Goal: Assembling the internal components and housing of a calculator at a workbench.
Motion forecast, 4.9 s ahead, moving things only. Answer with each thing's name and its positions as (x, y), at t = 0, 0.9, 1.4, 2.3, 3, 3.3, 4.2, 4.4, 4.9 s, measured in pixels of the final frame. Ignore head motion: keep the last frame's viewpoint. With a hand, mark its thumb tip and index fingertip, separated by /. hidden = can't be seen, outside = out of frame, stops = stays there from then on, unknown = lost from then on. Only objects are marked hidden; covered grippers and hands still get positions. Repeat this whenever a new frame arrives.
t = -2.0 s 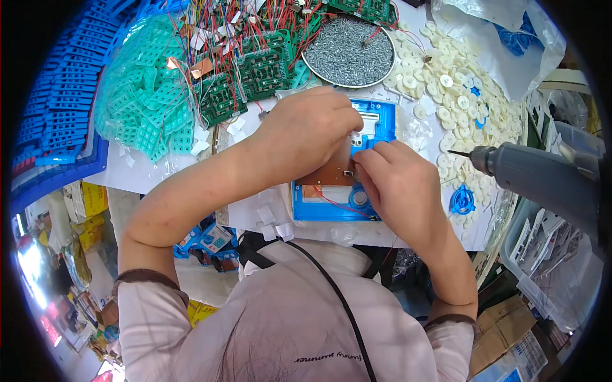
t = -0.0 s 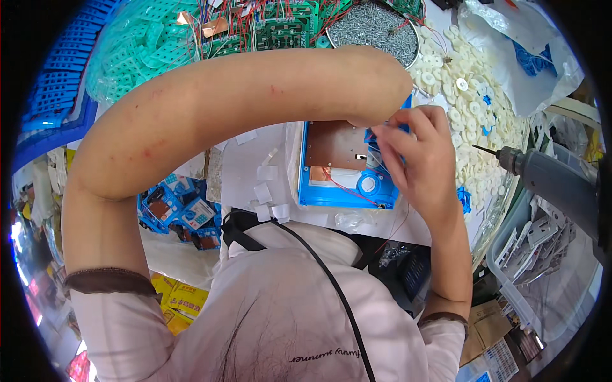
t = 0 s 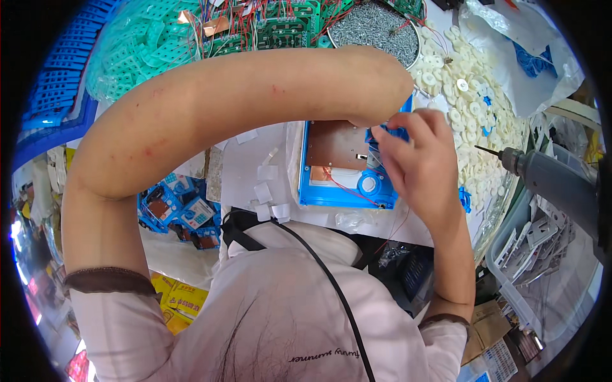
black plastic printer mechanism: hidden hidden hidden hidden outside outside (365, 145) stops
left hand: (365, 107)/(366, 102) (377, 112)/(374, 106) (351, 80)/(344, 69) (355, 117)/(348, 106) (345, 132)/(355, 124) (332, 112)/(333, 104) (343, 127)/(342, 118) (344, 126)/(345, 118) (339, 137)/(336, 123)
right hand: (386, 147)/(383, 132) (386, 152)/(377, 121) (387, 137)/(384, 109) (396, 129)/(389, 82) outside (451, 11)/(473, 1) (393, 166)/(380, 124) stops

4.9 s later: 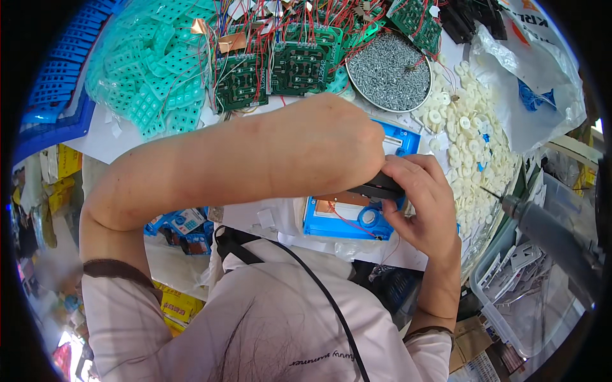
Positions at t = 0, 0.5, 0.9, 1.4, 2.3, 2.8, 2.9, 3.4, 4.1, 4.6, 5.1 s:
black plastic printer mechanism: (371, 184) (371, 186) (364, 186) (357, 187) (366, 181) (367, 182) (367, 182) (357, 187) (364, 182) (383, 187) (384, 185)
gray electric screwdriver: (553, 239) (553, 239) (553, 239) (553, 239) (553, 239) (553, 239) (553, 239) (553, 239) (553, 239) (551, 221) (504, 284)
left hand: (345, 174)/(345, 160) (336, 204)/(345, 172) (350, 178)/(351, 166) (356, 159)/(347, 154) (391, 102)/(383, 92) (358, 164)/(358, 155) (357, 167)/(356, 159) (351, 167)/(346, 160) (371, 145)/(362, 142) (369, 195)/(379, 187) (368, 209)/(379, 196)
right hand: (392, 200)/(386, 163) (382, 204)/(371, 163) (382, 205)/(372, 167) (383, 204)/(371, 167) (383, 199)/(391, 163) (386, 201)/(387, 164) (387, 202)/(385, 164) (387, 207)/(373, 170) (387, 204)/(382, 159) (565, 260)/(578, 195) (478, 357)/(518, 278)

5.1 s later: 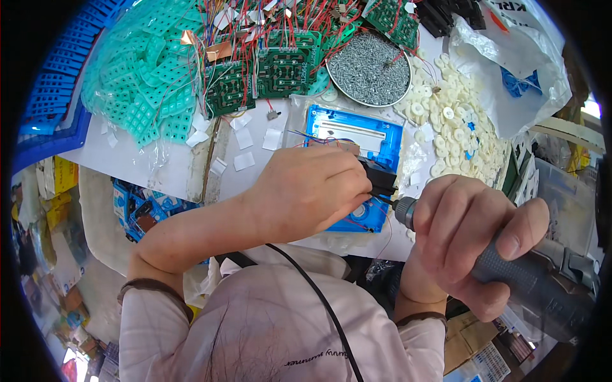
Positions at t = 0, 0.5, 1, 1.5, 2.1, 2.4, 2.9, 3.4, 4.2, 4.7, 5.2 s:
black plastic printer mechanism: (370, 177) (358, 176) (354, 174) (355, 175) (362, 137) (360, 132) (355, 129) (372, 135) stops
gray electric screwdriver: (497, 258) (481, 222) (461, 234) (536, 202) (568, 192) (568, 192) (568, 192) (568, 192) (539, 180) (518, 236) (510, 150)
left hand: (356, 201)/(365, 186) (337, 198)/(345, 166) (340, 194)/(347, 167) (343, 191)/(347, 165) (335, 181)/(324, 125) (341, 185)/(342, 125) (343, 183)/(352, 133) (350, 74)/(353, 65) (382, 131)/(375, 127) (365, 176)/(380, 168) (358, 152)/(372, 132)
right hand: (478, 333)/(509, 245) (465, 265)/(477, 182) (402, 257)/(425, 187) (483, 332)/(575, 249) (383, 160)/(369, 118) (375, 148)/(361, 107) (376, 154)/(375, 120) (413, 164)/(406, 113) (512, 199)/(541, 134) (509, 266)/(528, 212) (453, 119)/(468, 102)

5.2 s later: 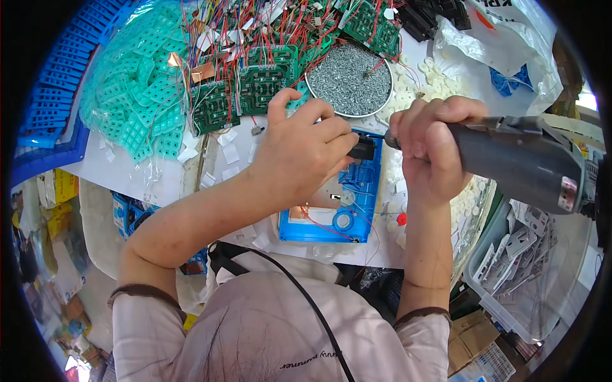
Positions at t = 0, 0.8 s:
blue calculator housing with circuit board: (330, 185) (142, 239)
black plastic printer mechanism: (358, 148) (95, 213)
gray electric screwdriver: (488, 153) (543, 155)
left hand: (341, 163)/(353, 143) (111, 240)/(115, 170)
right hand: (426, 126)/(442, 107) (526, 147)/(528, 118)

